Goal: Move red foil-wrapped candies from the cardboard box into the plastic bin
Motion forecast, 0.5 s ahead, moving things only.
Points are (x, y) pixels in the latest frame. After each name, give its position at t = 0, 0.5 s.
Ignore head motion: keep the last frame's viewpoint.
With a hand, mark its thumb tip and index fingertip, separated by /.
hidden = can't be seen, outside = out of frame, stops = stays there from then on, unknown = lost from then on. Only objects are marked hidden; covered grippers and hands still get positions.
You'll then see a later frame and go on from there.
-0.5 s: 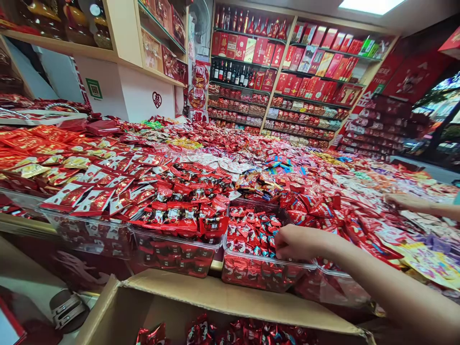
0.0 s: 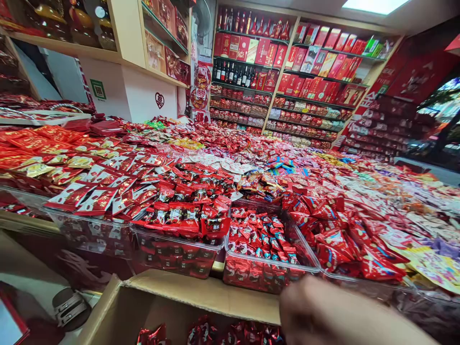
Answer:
right hand: (284, 330)/(283, 339) outside

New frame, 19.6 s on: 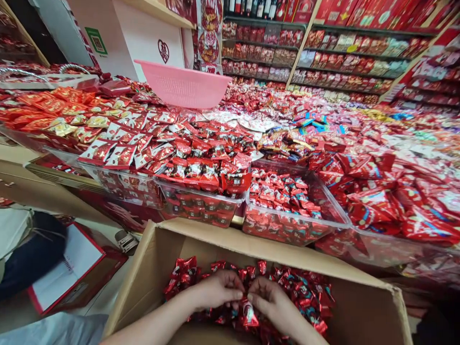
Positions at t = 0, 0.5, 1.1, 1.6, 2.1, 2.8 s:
left hand: (243, 298)/(244, 298) (234, 292)/(237, 288) (248, 304)/(251, 291) (243, 279)/(245, 278) (243, 282)/(245, 274) (242, 281)/(240, 282)
right hand: (251, 300)/(251, 305) (283, 282)/(274, 278) (261, 286)/(261, 279) (251, 294)/(252, 285) (259, 297)/(251, 299) (253, 296)/(254, 290)

